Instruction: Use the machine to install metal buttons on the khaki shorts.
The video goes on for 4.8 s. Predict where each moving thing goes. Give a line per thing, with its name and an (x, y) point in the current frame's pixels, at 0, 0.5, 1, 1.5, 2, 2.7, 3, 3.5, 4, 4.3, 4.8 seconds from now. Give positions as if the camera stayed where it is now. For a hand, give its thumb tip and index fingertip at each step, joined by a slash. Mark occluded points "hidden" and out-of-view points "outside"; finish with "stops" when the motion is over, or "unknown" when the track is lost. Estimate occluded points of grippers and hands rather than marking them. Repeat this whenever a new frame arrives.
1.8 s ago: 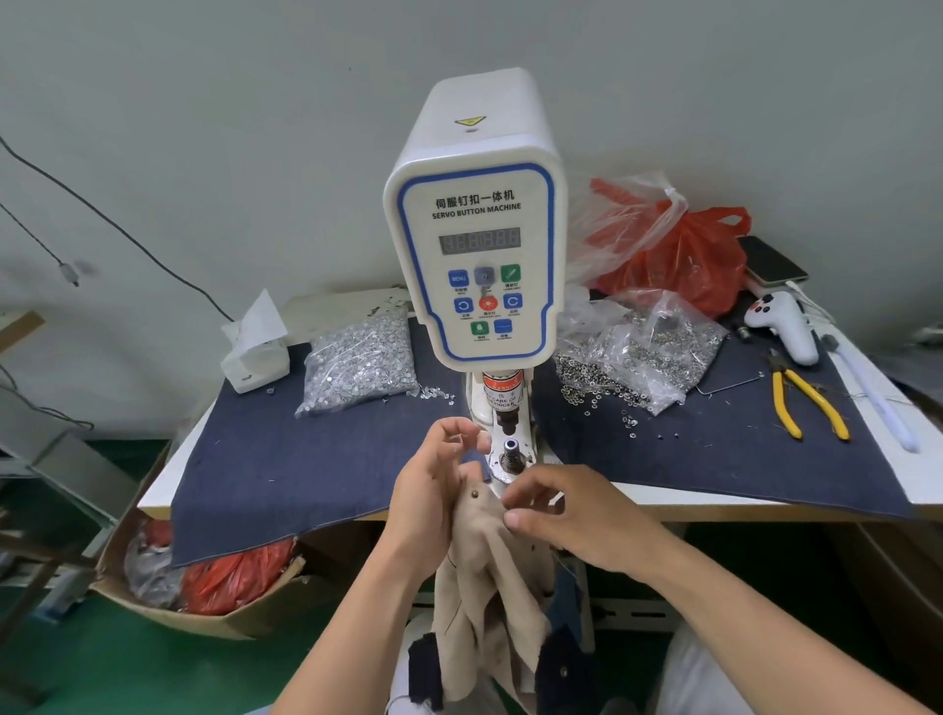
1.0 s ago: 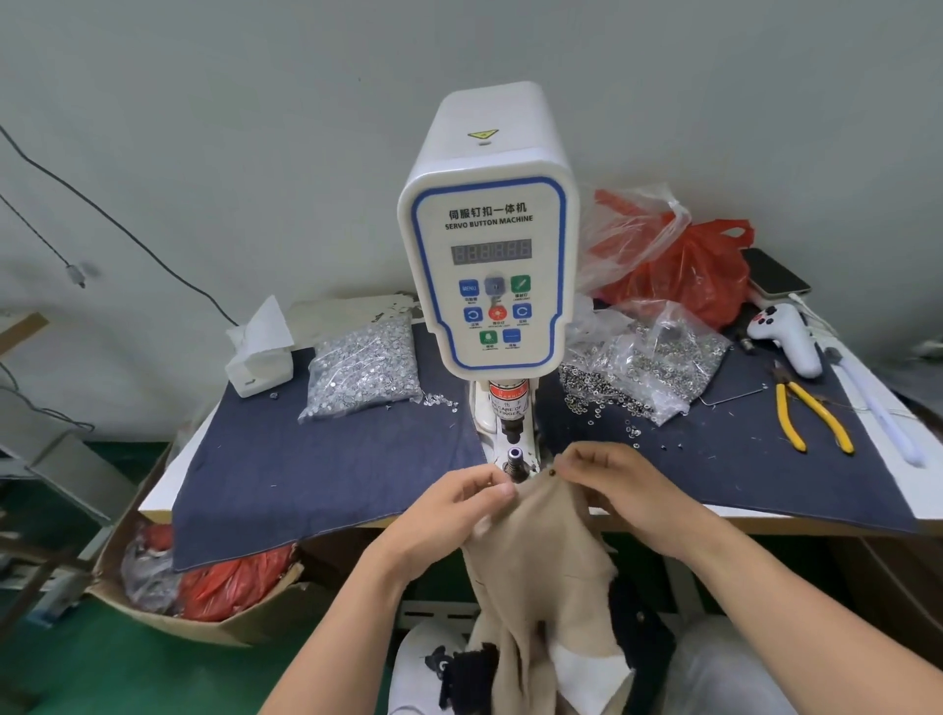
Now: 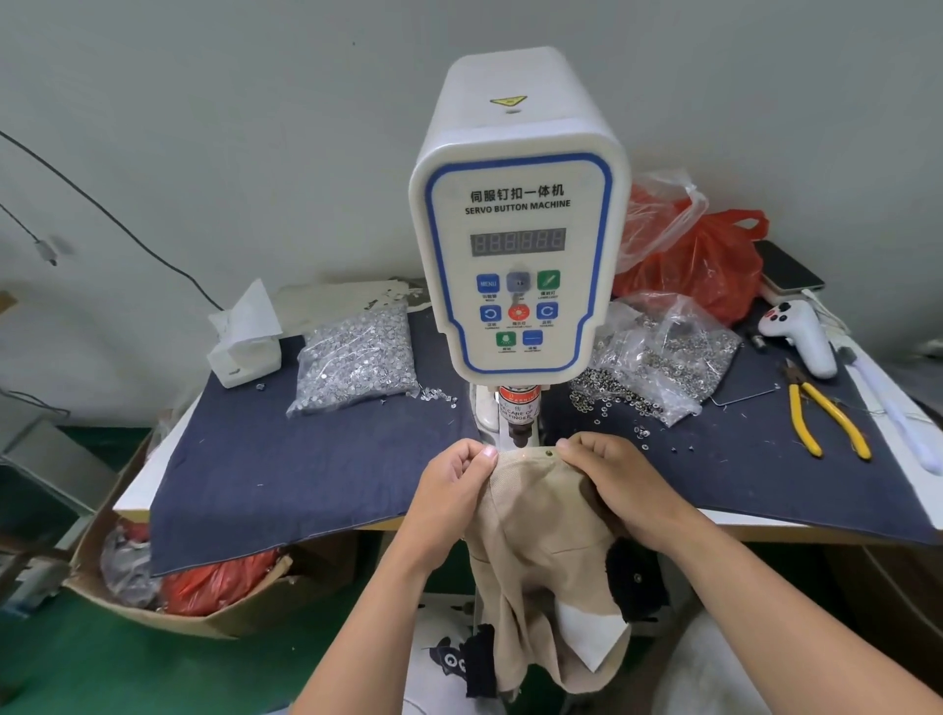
khaki shorts with black patches: (545, 568) (546, 570) (544, 570) (542, 573) (537, 614) (463, 570) (473, 554) (470, 555) (458, 591) (467, 603) (480, 608)
left hand: (493, 447)/(495, 476) (491, 447)/(490, 481) (493, 449)/(490, 481) (490, 446)/(493, 480) (510, 506)/(483, 537) (426, 392)/(431, 409) (456, 400)/(453, 417) (439, 396)/(443, 397) (457, 439)/(465, 439) (473, 450)/(480, 450) (495, 449)/(500, 449)
right hand: (555, 439)/(583, 469) (559, 443)/(583, 475) (557, 442)/(584, 476) (556, 446)/(576, 475) (536, 518)/(548, 536) (601, 414)/(606, 417) (608, 407)/(615, 416) (617, 398)/(617, 411) (574, 427)/(568, 429) (538, 443)/(535, 450) (546, 446)/(541, 446)

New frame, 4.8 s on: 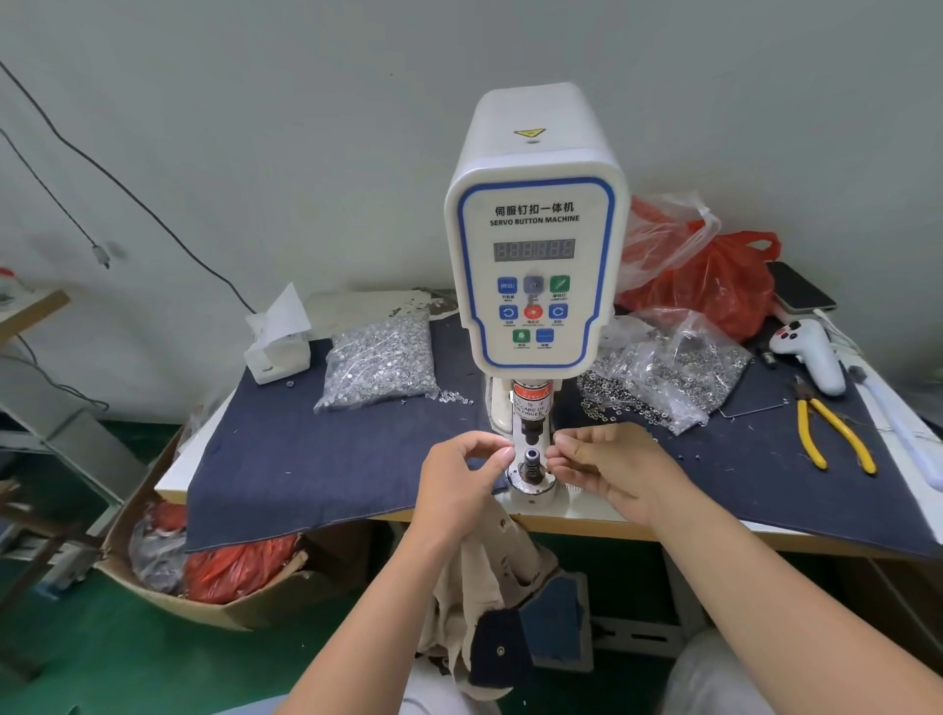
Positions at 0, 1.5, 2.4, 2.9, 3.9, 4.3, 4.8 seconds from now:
khaki shorts with black patches: (489, 593) (505, 592) (507, 592) (506, 588) (516, 596) (534, 604) (550, 576)
left hand: (508, 446)/(513, 446) (517, 446)/(521, 443) (521, 443)/(529, 440) (528, 445)/(531, 443) (493, 447)/(498, 437) (521, 482)/(497, 523) (505, 439)/(495, 474)
right hand: (556, 445)/(551, 445) (537, 447)/(529, 454) (547, 445)/(527, 448) (607, 448)/(590, 454) (519, 529)/(521, 519) (548, 504)/(560, 520) (565, 452)/(582, 474)

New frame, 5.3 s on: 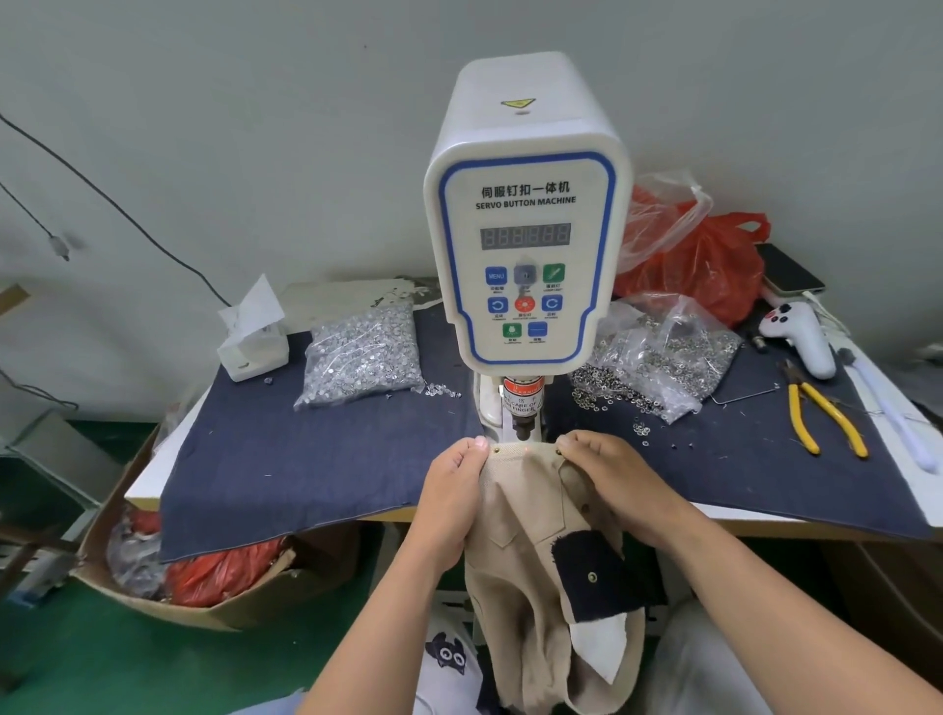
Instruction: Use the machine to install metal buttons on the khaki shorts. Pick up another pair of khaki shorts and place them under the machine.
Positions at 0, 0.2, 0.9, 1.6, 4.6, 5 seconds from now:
khaki shorts with black patches: (545, 572) (544, 570) (544, 570) (551, 599) hidden hidden
left hand: (483, 437)/(488, 476) (483, 440)/(483, 469) (481, 443)/(486, 470) (529, 471)/(516, 511) (619, 693)/(637, 707) outside
right hand: (556, 437)/(580, 468) (556, 437)/(575, 471) (554, 439)/(575, 470) (532, 472)/(532, 491) outside unknown

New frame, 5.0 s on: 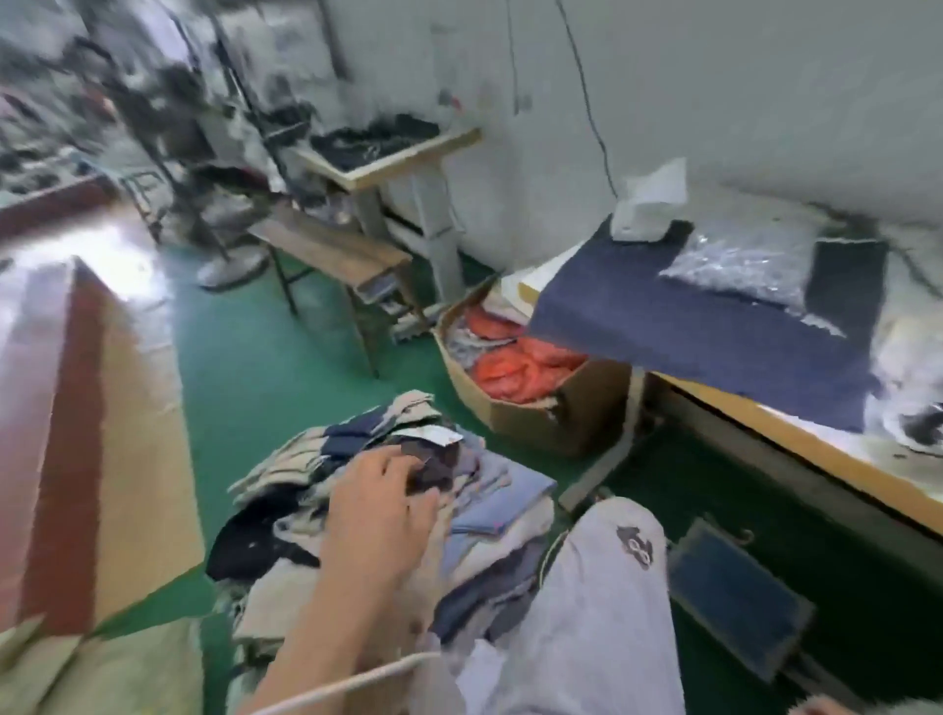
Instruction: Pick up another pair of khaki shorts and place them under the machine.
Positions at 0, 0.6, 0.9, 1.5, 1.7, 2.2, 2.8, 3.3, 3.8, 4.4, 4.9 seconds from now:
khaki shorts with navy patch and red label: (302, 460) (302, 460) (252, 477) (695, 472) (716, 533) (763, 498) (788, 504) (811, 537) (864, 522) (869, 536) (850, 549)
left hand: (430, 493)/(413, 472) (374, 459)/(350, 445) (337, 395)/(337, 414) (588, 443)/(630, 425) (640, 428)/(706, 510) (724, 437)/(753, 474) (746, 432)/(739, 431) (724, 417)/(753, 440) (796, 450)/(756, 428) (731, 380)/(726, 397) (852, 394)/(884, 421)

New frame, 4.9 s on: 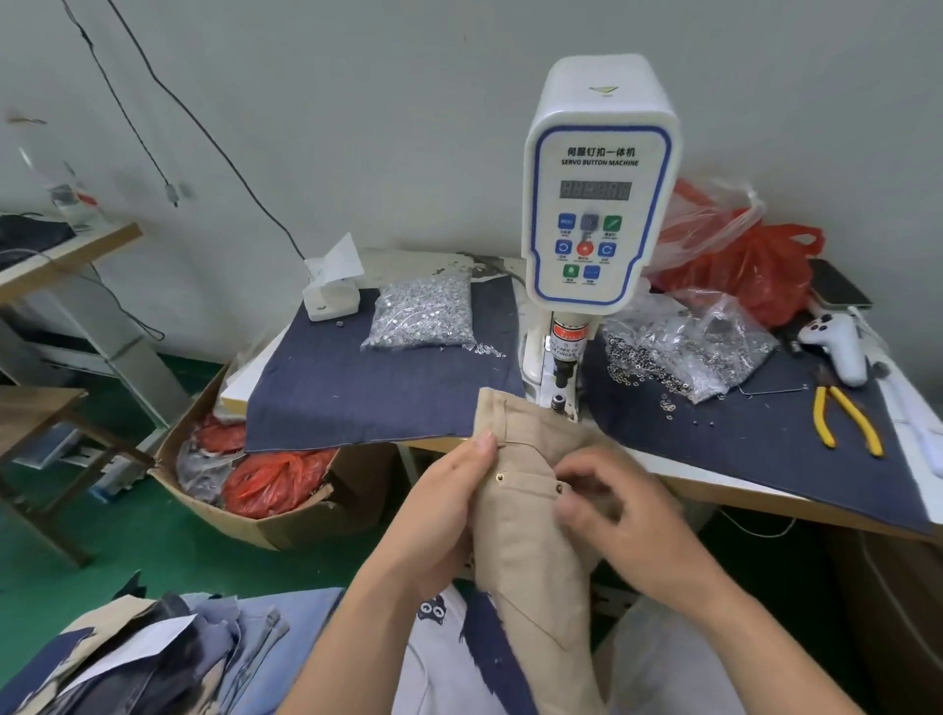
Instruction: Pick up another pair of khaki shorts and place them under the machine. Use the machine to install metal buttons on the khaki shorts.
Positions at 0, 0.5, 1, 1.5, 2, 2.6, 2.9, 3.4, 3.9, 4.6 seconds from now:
khaki shorts with navy patch and red label: (533, 553) (555, 580) (603, 611) (568, 597) (523, 567) (493, 500) (481, 499) (482, 505) (477, 492) (485, 477)
left hand: (490, 430)/(521, 436) (500, 457)/(470, 423) (538, 515)/(530, 513) (534, 512)/(526, 522) (514, 438)/(521, 465) (462, 355)/(480, 385) (478, 369)/(470, 396) (482, 370)/(478, 393) (474, 352)/(475, 350) (482, 342)/(483, 346)
right hand: (550, 499)/(554, 481) (559, 509)/(568, 509) (548, 489)/(548, 502) (537, 503)/(556, 532) (638, 371)/(633, 381) (634, 364)/(637, 373) (631, 359)/(623, 361) (563, 391)/(560, 398) (560, 393)/(556, 397) (560, 389)/(551, 392)

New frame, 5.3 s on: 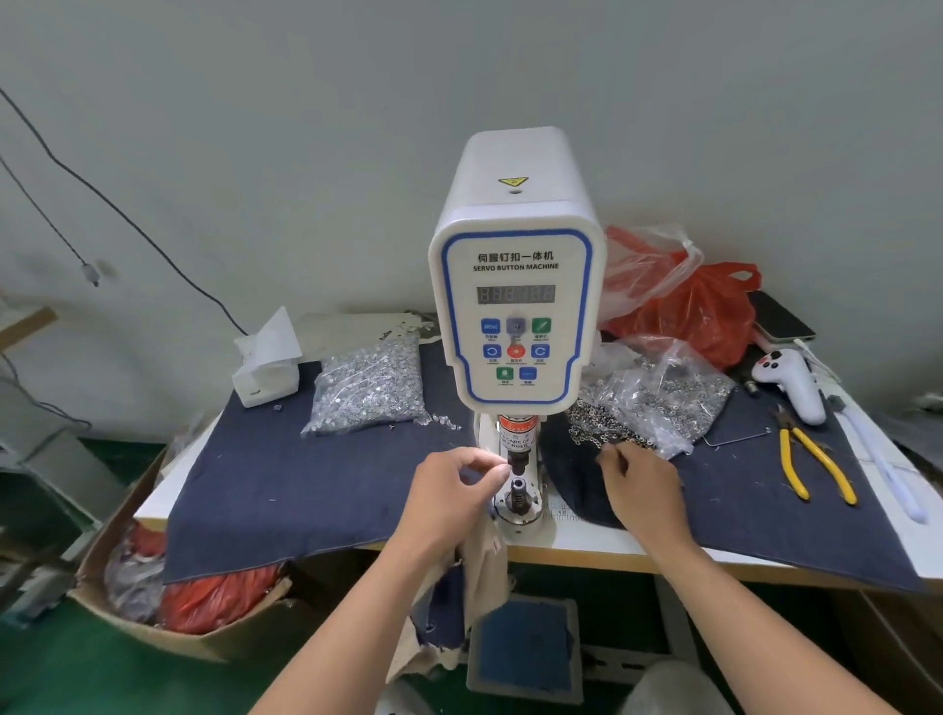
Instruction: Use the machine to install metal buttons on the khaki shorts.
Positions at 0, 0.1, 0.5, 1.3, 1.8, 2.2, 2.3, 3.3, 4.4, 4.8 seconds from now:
khaki shorts with navy patch and red label: (460, 597) (474, 605) (477, 618) (468, 625) (535, 639) (567, 653) (569, 654) (536, 595) (536, 601) (535, 602)
left hand: (504, 466)/(509, 472) (508, 469)/(511, 474) (519, 475)/(516, 478) (458, 457)/(478, 476) (488, 529)/(501, 499) (524, 557)/(524, 556) (519, 536)/(520, 545) (484, 478)/(501, 498) (478, 483)/(486, 486) (479, 477)/(487, 482)
right hand: (610, 446)/(608, 470) (610, 447)/(608, 473) (609, 448)/(610, 477) (610, 449)/(606, 472) (520, 565)/(531, 559) (549, 572)/(573, 568) (551, 576)/(588, 574) (552, 475)/(573, 501) (555, 480)/(565, 506) (555, 482)/(564, 506)

